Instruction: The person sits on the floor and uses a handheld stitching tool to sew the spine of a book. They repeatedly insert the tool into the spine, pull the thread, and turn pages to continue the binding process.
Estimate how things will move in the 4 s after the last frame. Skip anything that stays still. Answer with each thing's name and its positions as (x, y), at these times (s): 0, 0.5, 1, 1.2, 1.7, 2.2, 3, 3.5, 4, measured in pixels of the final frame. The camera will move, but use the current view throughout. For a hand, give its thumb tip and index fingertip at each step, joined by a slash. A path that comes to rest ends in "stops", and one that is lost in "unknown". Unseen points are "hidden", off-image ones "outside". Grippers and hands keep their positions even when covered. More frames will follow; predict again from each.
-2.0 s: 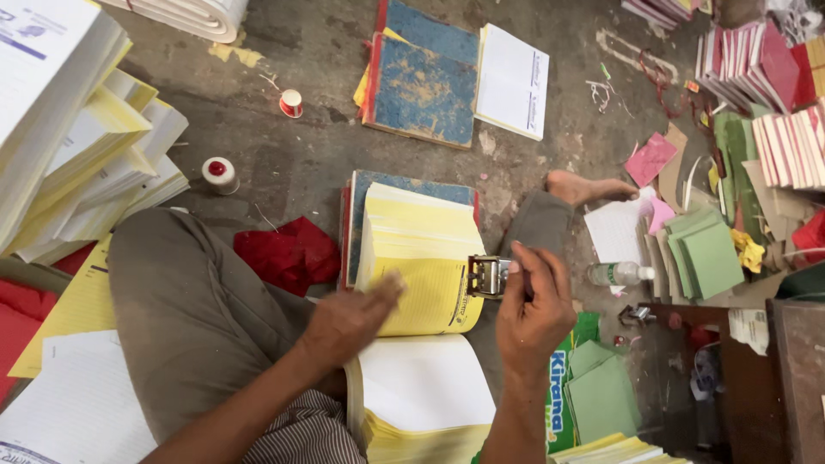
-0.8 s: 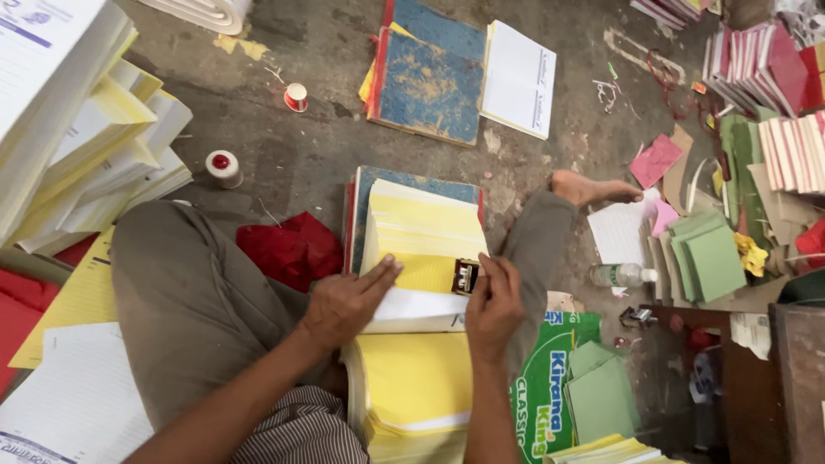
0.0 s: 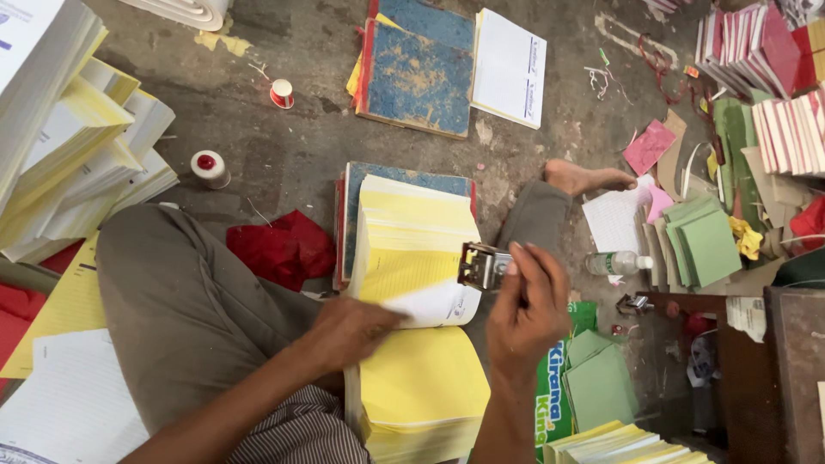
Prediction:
metal hand numbering stamp: (487, 268) (477, 266) (511, 285) (504, 287) (508, 283) (480, 279) stops
left hand: (395, 329)/(412, 319) (387, 330)/(403, 320) (372, 298)/(391, 283) (375, 297)/(392, 283) (373, 303)/(394, 289) (382, 294)/(389, 275) (382, 289)/(386, 266) (400, 350)/(416, 318) (401, 356)/(418, 326)
right hand: (515, 272)/(518, 255) (503, 267)/(506, 250) (543, 276)/(550, 260) (534, 276)/(541, 262) (538, 274)/(545, 260) (503, 268)/(504, 251) (510, 268)/(513, 251) (505, 270)/(507, 253) (502, 269)/(504, 251)

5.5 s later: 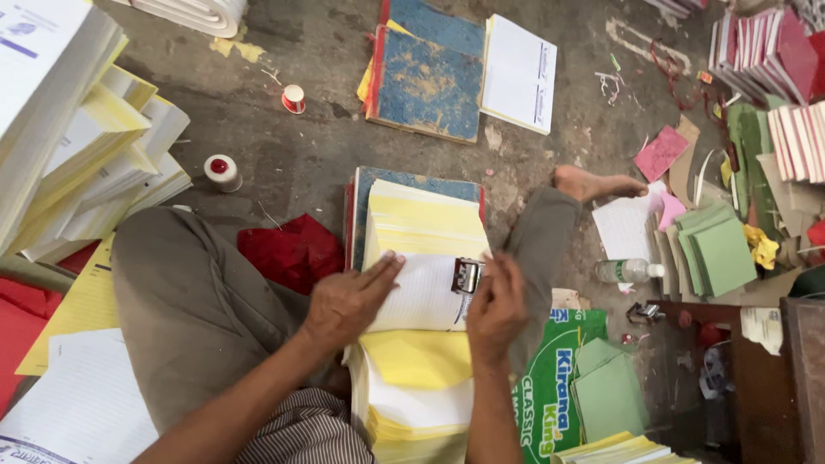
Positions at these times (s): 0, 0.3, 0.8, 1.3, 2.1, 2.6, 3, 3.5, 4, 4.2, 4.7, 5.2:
metal hand numbering stamp: (472, 277) (490, 266) (489, 270) (486, 265) (485, 269) (492, 272) (482, 278) (487, 274) (489, 273) (479, 269) (473, 274) (475, 280)
left hand: (391, 289)/(396, 265) (402, 333)/(418, 323) (403, 352)/(423, 331) (405, 357)/(429, 322) (373, 279)/(390, 266) (381, 288)/(396, 275) (374, 284)/(398, 263) (380, 281)/(401, 264) (375, 282)/(397, 265) (400, 363)/(424, 332) (405, 339)/(419, 307) (403, 334)/(414, 300)
right hand: (492, 265)/(489, 244) (522, 274)/(521, 258) (518, 277)/(516, 261) (514, 273)/(511, 255) (507, 271)/(507, 253) (515, 275)/(516, 258) (501, 273)/(497, 256) (509, 272)/(504, 254) (511, 275)/(509, 257) (506, 269)/(504, 251) (498, 268)/(491, 249) (496, 273)/(490, 252)

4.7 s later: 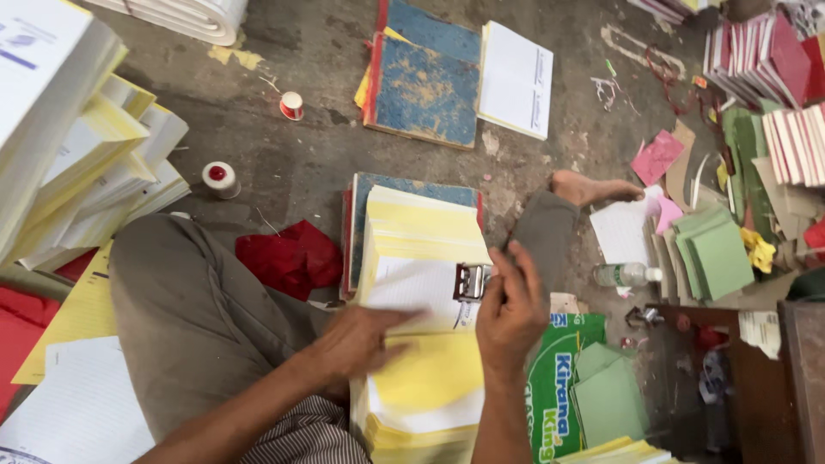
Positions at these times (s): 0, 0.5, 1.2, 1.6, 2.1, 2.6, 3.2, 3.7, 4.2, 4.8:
metal hand numbering stamp: (476, 282) (478, 288) (489, 286) (479, 291) (478, 284) (477, 278) (522, 294) (502, 285) (512, 279) (511, 284)
left hand: (406, 346)/(421, 314) (404, 341)/(416, 307) (380, 291)/(399, 275) (380, 292)/(401, 275) (376, 288)/(394, 271) (373, 286)/(392, 267) (375, 304)/(396, 287) (406, 372)/(425, 344) (387, 294)/(404, 286) (396, 315)/(408, 305)
right hand: (500, 276)/(493, 257) (498, 281)/(493, 260) (510, 289)/(507, 271) (497, 280)/(492, 262) (499, 281)/(491, 263) (499, 275)/(492, 257) (555, 292)/(557, 277) (524, 279)/(524, 263) (544, 286)/(547, 272) (535, 271)/(538, 256)

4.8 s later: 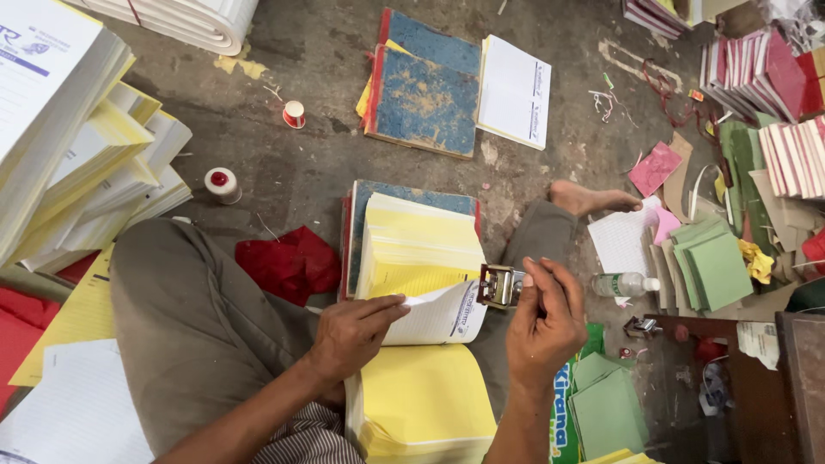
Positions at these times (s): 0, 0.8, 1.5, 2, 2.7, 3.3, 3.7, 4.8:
metal hand numbering stamp: (504, 286) (488, 279) (501, 296) (477, 289) (476, 274) (465, 293) (475, 287) (473, 299)
left hand: (391, 319)/(403, 308) (391, 325)/(408, 310) (375, 312)/(399, 298) (375, 297)/(398, 279) (394, 370)/(417, 354) (383, 306)/(395, 282) (407, 362)/(423, 326) (377, 299)/(401, 278)
right hand: (527, 273)/(530, 258) (516, 280)/(516, 264) (526, 282)/(527, 267) (492, 282)/(490, 260) (502, 280)/(501, 263) (485, 282)/(480, 262) (500, 283)/(497, 265) (491, 286)/(485, 268)

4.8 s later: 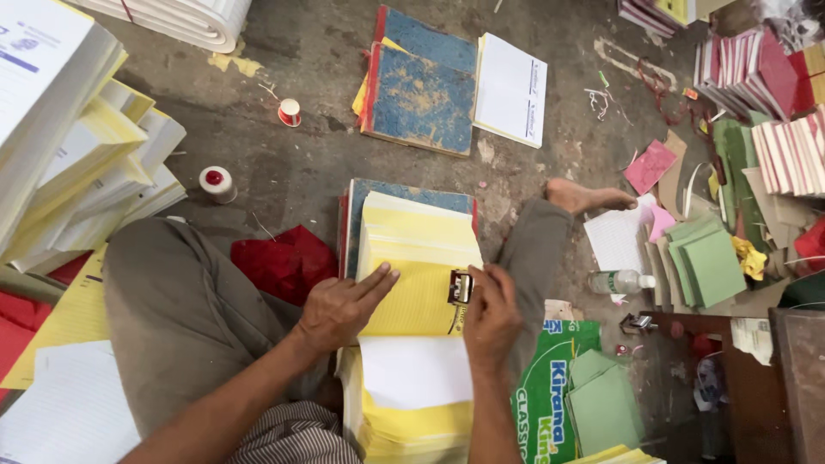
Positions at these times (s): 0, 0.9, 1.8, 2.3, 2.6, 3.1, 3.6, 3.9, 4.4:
metal hand numbering stamp: (465, 287) (458, 278) (464, 283) (462, 285) (471, 269) (465, 266) (463, 272) (474, 276) (475, 276)
thick book of yellow and white pages: (411, 336) (408, 327) (414, 339) (412, 336) (413, 323) (410, 320) (410, 324) (408, 329) (409, 333)
left hand: (370, 291)/(393, 269) (377, 286)/(387, 260) (390, 301)/(399, 268) (387, 290)/(393, 266) (398, 361)/(423, 329) (399, 362)/(417, 330) (402, 355)/(416, 323) (373, 291)/(388, 277) (384, 306)/(389, 304)
right hand: (483, 275)/(477, 257) (477, 266)/(470, 247) (482, 273)/(478, 254) (485, 275)/(476, 256) (502, 277)/(496, 263) (495, 272)/(489, 255) (490, 275)/(484, 257) (501, 279)/(496, 259) (504, 284)/(499, 266)

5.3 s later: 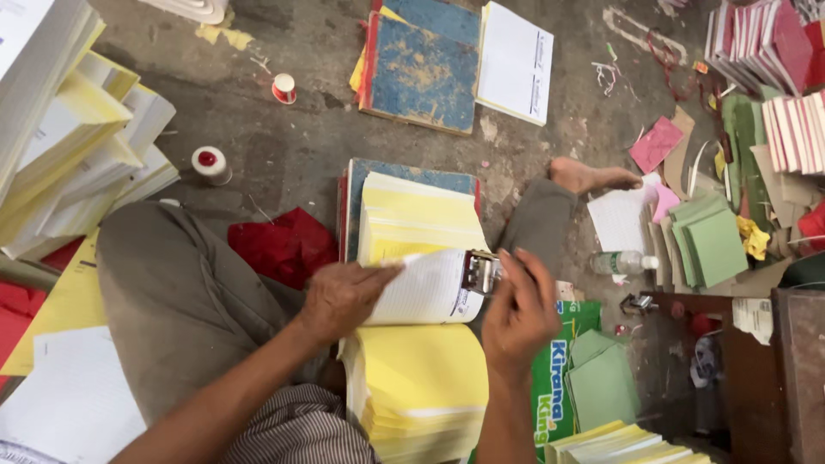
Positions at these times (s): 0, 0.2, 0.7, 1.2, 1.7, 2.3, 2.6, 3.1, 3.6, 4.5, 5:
left hand: (384, 279)/(400, 264) (403, 333)/(420, 303) (386, 318)/(405, 306) (395, 390)/(425, 369) (369, 276)/(391, 258) (394, 399)/(423, 363) (374, 287)/(395, 261) (395, 342)/(417, 331) (381, 283)/(399, 266) (376, 295)/(391, 280) (373, 297)/(392, 269)
right hand: (509, 276)/(505, 258) (498, 272)/(494, 251) (509, 271)/(504, 253) (521, 258)/(521, 242) (524, 267)/(524, 251) (521, 262)/(522, 247) (494, 268)/(491, 248) (518, 257)/(518, 238) (502, 265)/(501, 246) (524, 258)/(525, 242) (500, 258)/(498, 240)

